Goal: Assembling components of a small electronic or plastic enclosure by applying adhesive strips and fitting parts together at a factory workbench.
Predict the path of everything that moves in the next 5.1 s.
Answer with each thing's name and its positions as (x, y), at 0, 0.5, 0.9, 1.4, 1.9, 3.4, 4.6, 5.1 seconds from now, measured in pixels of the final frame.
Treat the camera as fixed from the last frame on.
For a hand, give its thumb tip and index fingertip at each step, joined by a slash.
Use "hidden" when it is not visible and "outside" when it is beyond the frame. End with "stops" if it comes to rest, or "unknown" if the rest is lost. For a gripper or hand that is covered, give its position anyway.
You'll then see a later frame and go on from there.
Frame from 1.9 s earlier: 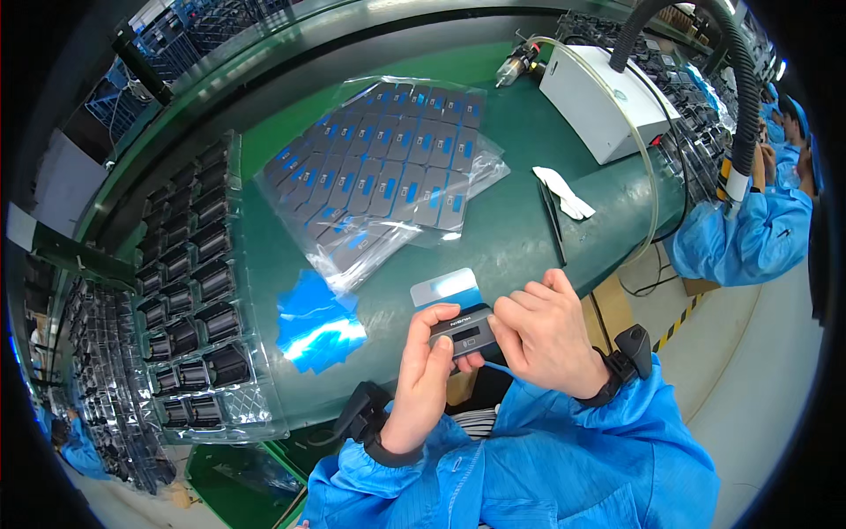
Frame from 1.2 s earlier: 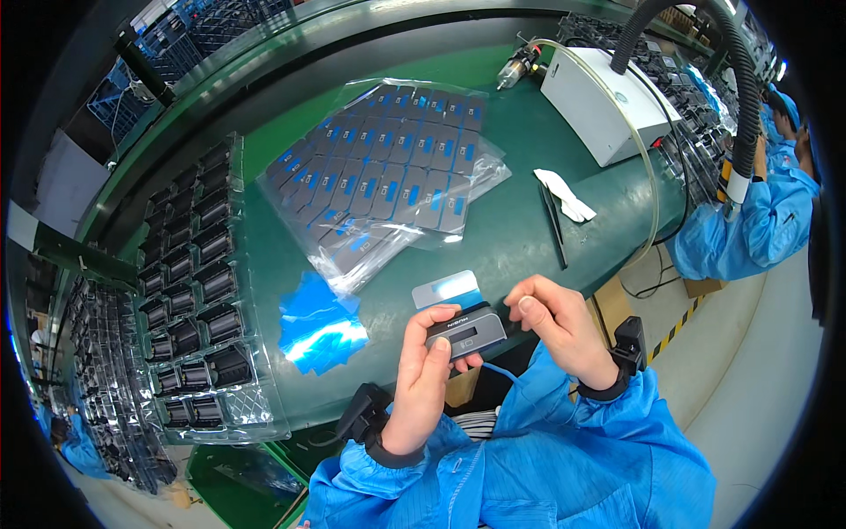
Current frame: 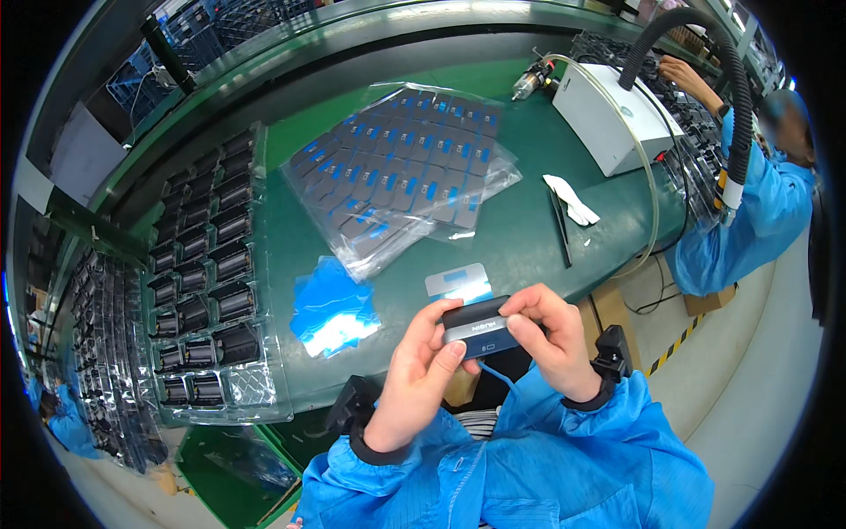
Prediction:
dark gray enclosure with faceplate: (478, 328) (471, 329) (474, 331) (474, 331) (474, 322) (437, 342) (379, 367) (244, 400)
left hand: (467, 341)/(461, 300) (450, 332)/(457, 310) (452, 338)/(460, 319) (451, 339)/(461, 319) (463, 348)/(450, 304) (409, 337)/(418, 326) (342, 377)/(350, 354) (223, 410)/(221, 392)
right hand: (514, 323)/(504, 315) (487, 300)/(491, 298) (493, 287)/(478, 289) (490, 288)/(478, 291) (464, 329)/(485, 286) (460, 327)/(452, 317) (414, 349)/(409, 346) (362, 395)/(330, 352)

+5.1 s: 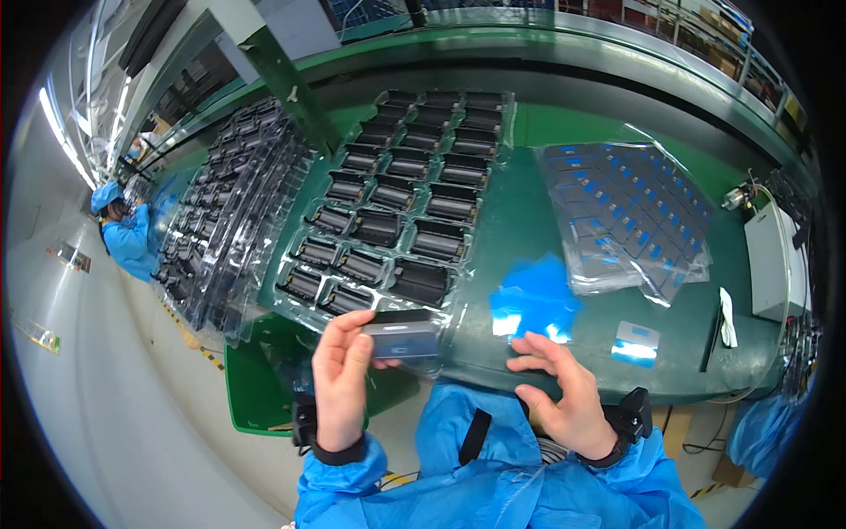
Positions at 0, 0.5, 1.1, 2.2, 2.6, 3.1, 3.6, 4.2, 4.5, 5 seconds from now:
thin gray adhesive faceplate: (637, 335) (637, 335) (619, 353) (599, 393) (592, 431) (587, 395) (644, 361) (654, 361) (658, 361) (668, 372)
blue backing film: (633, 354) (633, 354) (609, 370) (603, 413) (592, 418) (570, 402) (520, 265) stops
left hand: (377, 336)/(381, 317) (372, 327)/(376, 310) (580, 403)/(596, 376) (595, 399)/(601, 350) (589, 428)/(605, 406) (575, 391)/(568, 390) (539, 326)/(537, 297) (376, 303)/(389, 288) (387, 290)/(398, 271) (393, 268)/(394, 249)
right hand: (525, 391)/(530, 342) (622, 430)/(615, 418) (600, 420)/(624, 377) (629, 415)/(652, 381) (591, 409)/(597, 382) (594, 412)/(609, 389) (645, 392)/(664, 368) (652, 387)/(663, 367) (657, 389)/(665, 368) (668, 398)/(671, 379)

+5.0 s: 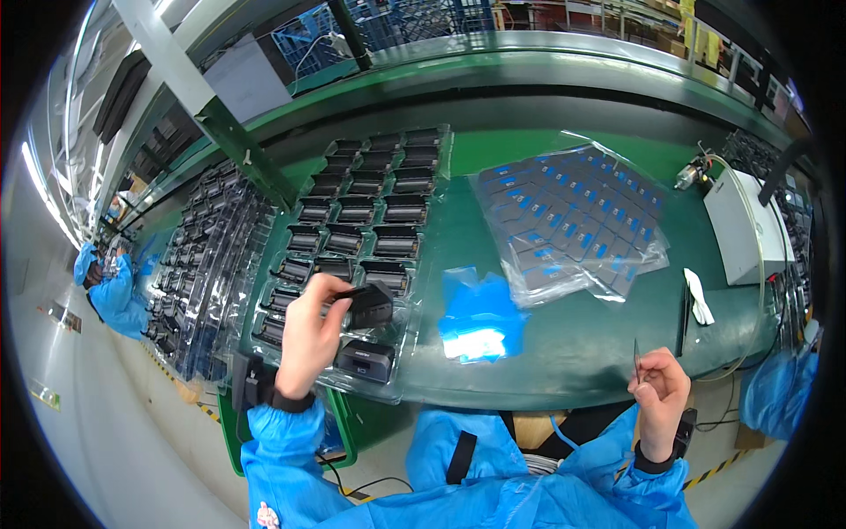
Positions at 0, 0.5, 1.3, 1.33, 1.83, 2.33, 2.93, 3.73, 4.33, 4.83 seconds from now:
dark gray enclosure with slot: (368, 305) (578, 403) (612, 391) (611, 383) (769, 373) (767, 375) (634, 383) (538, 376) (542, 372) (544, 369)
thin gray adhesive faceplate: (636, 361) (636, 326) (667, 305) (681, 313) (762, 443) (757, 440) (763, 423) (707, 367) (704, 368) (598, 411)
left hand: (347, 306)/(345, 288) (560, 405)/(586, 410) (592, 413)/(600, 355) (588, 407)/(599, 351) (769, 390)/(768, 357) (767, 390)/(770, 354) (628, 416)/(623, 347) (536, 407)/(530, 347) unknown
right hand: (636, 386)/(640, 367) (634, 362)/(644, 328) (666, 343)/(674, 326) (674, 347)/(686, 329) (752, 457)/(755, 442) (748, 455)/(755, 442) (744, 442)/(757, 412) (685, 399)/(698, 372) (685, 397)/(695, 372) (596, 430)/(619, 400)

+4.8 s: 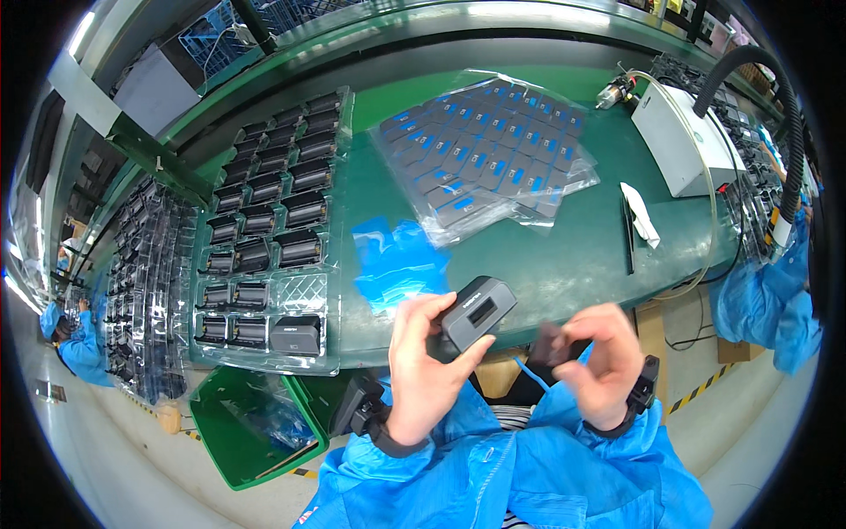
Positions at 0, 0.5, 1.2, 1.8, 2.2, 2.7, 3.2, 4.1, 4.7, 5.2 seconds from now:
dark gray enclosure with slot: (477, 312) (476, 298) (469, 299) (603, 341) (587, 385) (636, 408) (712, 380) (761, 370) (806, 246) (589, 515)
thin gray adhesive faceplate: (546, 348) (445, 357) (433, 355) (544, 359) (539, 377) (599, 390) (681, 350) (738, 328) hidden outside
black tweezers: (628, 235) (628, 235) (628, 235) (628, 235) (614, 237) (722, 321) (693, 271) (711, 295) (751, 436) (561, 355)
left hand: (482, 341)/(452, 296) (492, 329)/(446, 292) (486, 330)/(440, 291) (589, 371)/(593, 315) (574, 407)/(583, 358) (619, 424)/(640, 382) (702, 408)/(710, 352) (758, 396)/(754, 339) unknown
right hand: (549, 369)/(568, 331) (471, 387)/(484, 352) (464, 388)/(475, 360) (655, 340)/(668, 331) (614, 263)/(625, 264) (718, 341)/(725, 338) (678, 277)/(682, 268) (693, 308)/(700, 300) (747, 430)/(742, 426) (541, 362)/(533, 356)

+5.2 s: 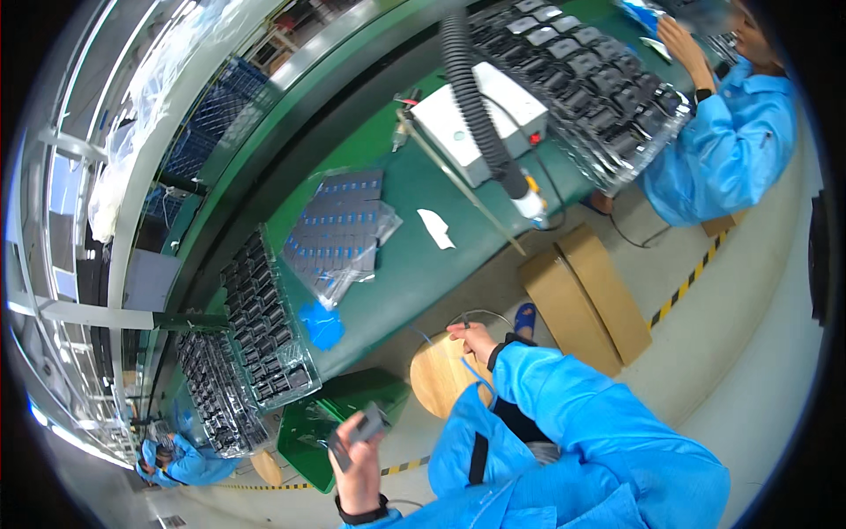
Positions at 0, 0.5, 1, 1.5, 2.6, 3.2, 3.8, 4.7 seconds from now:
dark gray enclosure with slot: (369, 423) (420, 422) (430, 370) (530, 325) hidden hidden hidden (751, 51)
thin gray adhesive faceplate: (338, 451) (387, 443) (389, 397) (475, 335) hidden hidden hidden (755, 58)
black tweezers: (465, 323) (491, 318) (524, 312) (567, 302) hidden hidden hidden hidden
white wiping cloth: (435, 229) (435, 229) (435, 229) (544, 314) hidden hidden hidden hidden
left hand: (363, 448)/(356, 417) (421, 441)/(410, 415) (429, 396)/(416, 364) (524, 352)/(517, 305) unknown
right hand: (453, 332)/(449, 329) (412, 325)/(412, 332) (464, 302)/(460, 284) (551, 317)/(553, 313) unknown

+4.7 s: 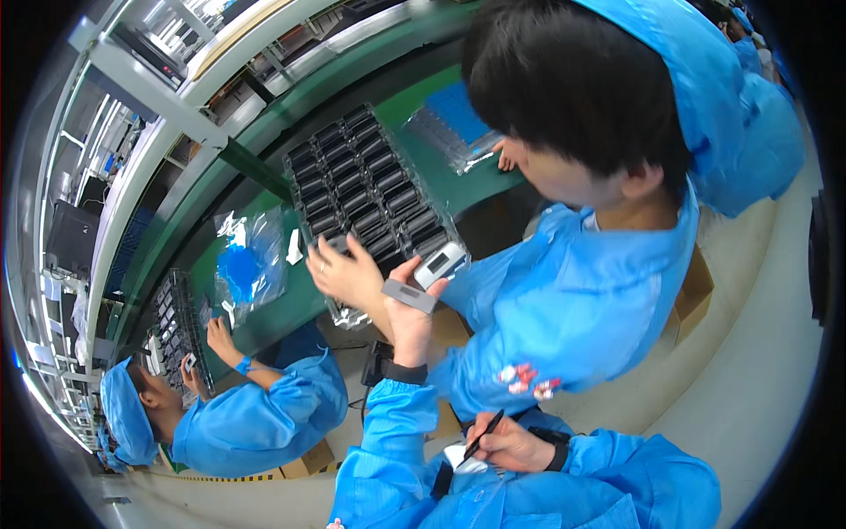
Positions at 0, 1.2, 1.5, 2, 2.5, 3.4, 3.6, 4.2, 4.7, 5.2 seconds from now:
dark gray enclosure with slot: (440, 263) (440, 253) (431, 257) (433, 254) (444, 252) (415, 285) (409, 288) (409, 275) (404, 276) (402, 276)
thin gray adhesive faceplate: (410, 296) (426, 276) (423, 275) (419, 278) (426, 280) (388, 321) (382, 323) (385, 308) stops
black tweezers: (481, 436) (477, 411) (476, 412) (478, 414) (479, 416) (503, 340) (494, 311) (474, 260) (456, 265) (447, 269)
white wiping cloth: (463, 459) (457, 427) (455, 428) (456, 433) (452, 440) (486, 367) (483, 325) (446, 255) (432, 263) (422, 266)
left hand: (447, 283)/(417, 259) (454, 267)/(429, 250) (443, 260)/(425, 245) (439, 258)/(423, 247) (453, 265)/(424, 251) (424, 303)/(393, 281) (418, 304)/(387, 283) (418, 289)/(387, 273) stops
right hand: (484, 442)/(480, 435) (479, 415)/(474, 413) (479, 417)/(473, 413) (482, 418)/(473, 417) (482, 422)/(475, 419) (513, 345)/(505, 347) (504, 313)/(495, 309) (462, 262)/(473, 257) (447, 266)/(456, 262) (436, 270)/(444, 266)

